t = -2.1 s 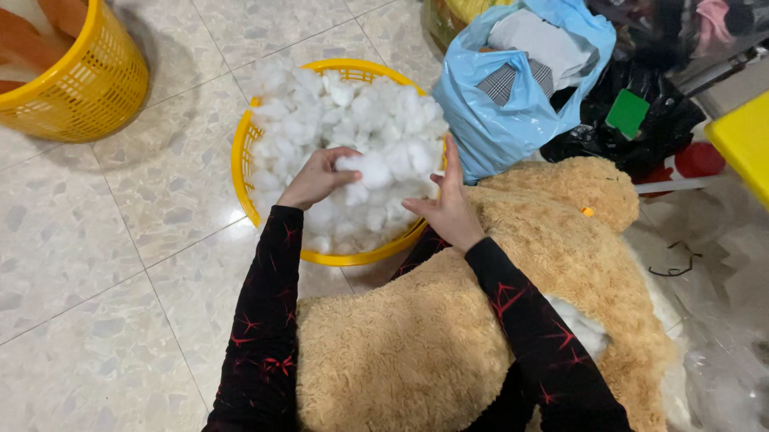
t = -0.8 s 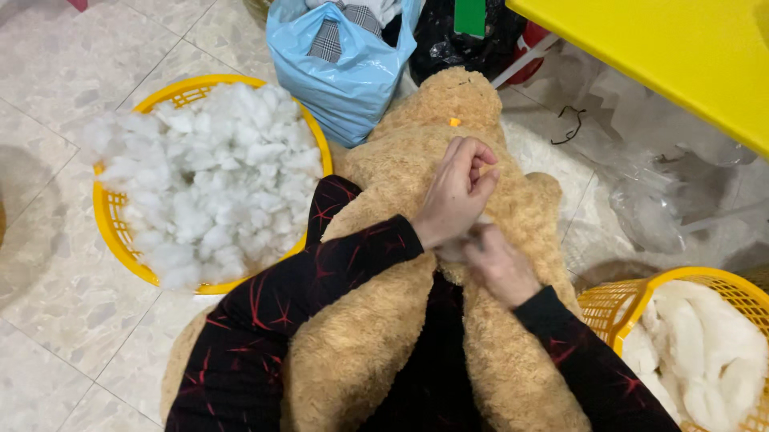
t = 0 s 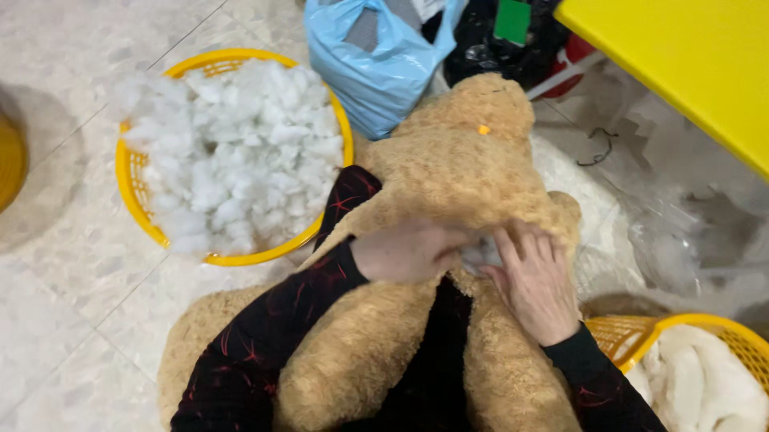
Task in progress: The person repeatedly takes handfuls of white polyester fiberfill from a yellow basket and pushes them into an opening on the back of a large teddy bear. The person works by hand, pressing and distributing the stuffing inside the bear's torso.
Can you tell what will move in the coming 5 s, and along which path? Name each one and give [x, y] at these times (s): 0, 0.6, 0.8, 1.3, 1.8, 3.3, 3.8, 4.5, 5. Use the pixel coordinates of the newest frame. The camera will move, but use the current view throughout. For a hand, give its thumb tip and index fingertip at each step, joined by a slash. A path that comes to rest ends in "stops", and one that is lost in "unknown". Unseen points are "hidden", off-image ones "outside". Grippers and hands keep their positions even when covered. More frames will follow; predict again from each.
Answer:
large tan teddy bear: [457, 222] [436, 217] [432, 217] [437, 215] [443, 200] [443, 200] [464, 221] [474, 220] [472, 229]
handful of white fiberfill: hidden hidden hidden [206, 159] [208, 154] [450, 86] [456, 238] [488, 239] hidden
left hand: [445, 260]/[461, 250] [271, 168]/[275, 167] [300, 204]/[301, 197] [200, 161]/[204, 156] [190, 153]/[186, 143] [265, 97]/[261, 94] [450, 266]/[468, 249] [447, 262]/[455, 246] [442, 267]/[455, 235]
right hand: [490, 276]/[498, 235] [439, 215]/[434, 159] [409, 218]/[408, 167] [442, 217]/[429, 183] [429, 198]/[414, 182] [446, 108]/[447, 75] [472, 274]/[471, 263] [456, 311]/[459, 274] [459, 274]/[454, 241]

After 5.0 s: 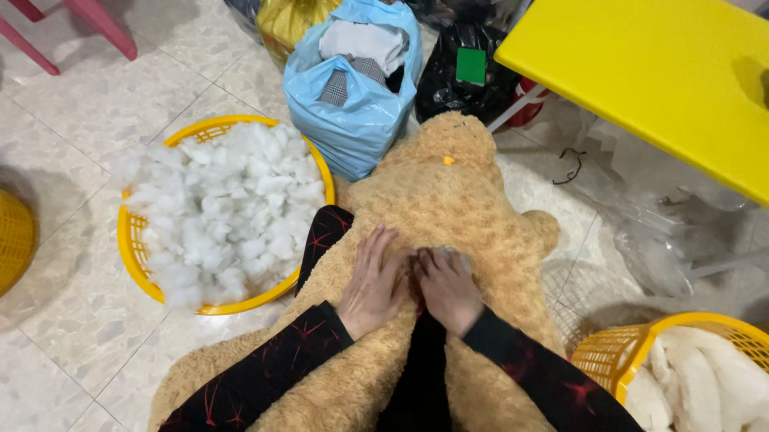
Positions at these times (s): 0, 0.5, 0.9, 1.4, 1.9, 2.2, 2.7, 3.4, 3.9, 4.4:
large tan teddy bear: [433, 240] [443, 229] [434, 241] [430, 221] [431, 219] [429, 228] stops
handful of white fiberfill: hidden hidden hidden hidden hidden hidden hidden [214, 189] [226, 163] [296, 134]
left hand: [403, 279]/[408, 246] [401, 234]/[398, 217] [392, 270]/[385, 242] [407, 266]/[390, 216] [413, 245]/[414, 180] [292, 169]/[254, 141] [282, 157]/[284, 154] [203, 195]/[217, 184] [224, 159]/[201, 122] [264, 230]/[265, 221]
right hand: [425, 284]/[415, 254] [478, 247]/[482, 237] [458, 282]/[469, 247] [453, 240]/[460, 176] [440, 258]/[445, 182] [314, 220]/[304, 169] [300, 217]/[302, 183] [298, 224]/[299, 206] [235, 186]/[236, 167] [306, 138]/[294, 122]

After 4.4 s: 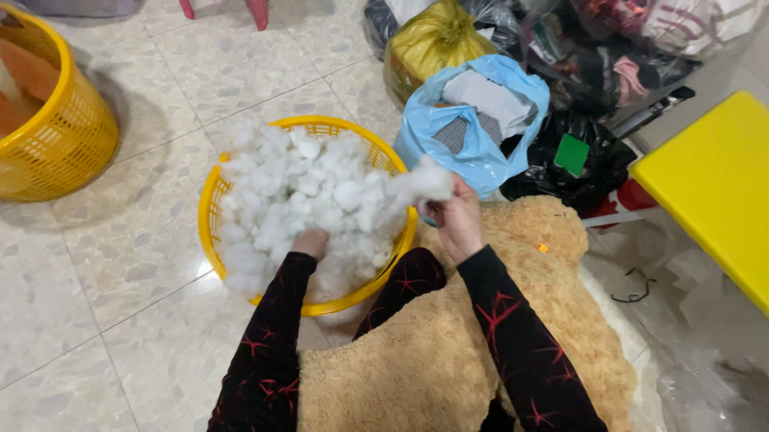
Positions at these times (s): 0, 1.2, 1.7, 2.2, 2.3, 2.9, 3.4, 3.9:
handful of white fiberfill: [423, 185] [500, 351] hidden hidden hidden hidden hidden hidden
left hand: [323, 242]/[326, 234] [482, 327]/[486, 323] [505, 364]/[525, 313] [505, 282]/[528, 271] [504, 297]/[525, 281] [502, 288]/[507, 287] [493, 303]/[506, 283] [514, 311]/[509, 274]
right hand: [431, 192]/[427, 174] [490, 369]/[492, 351] [515, 358]/[566, 310] [511, 344]/[553, 303] [539, 334]/[557, 289] [507, 345]/[534, 308] [515, 343]/[542, 306] [523, 333]/[552, 299]

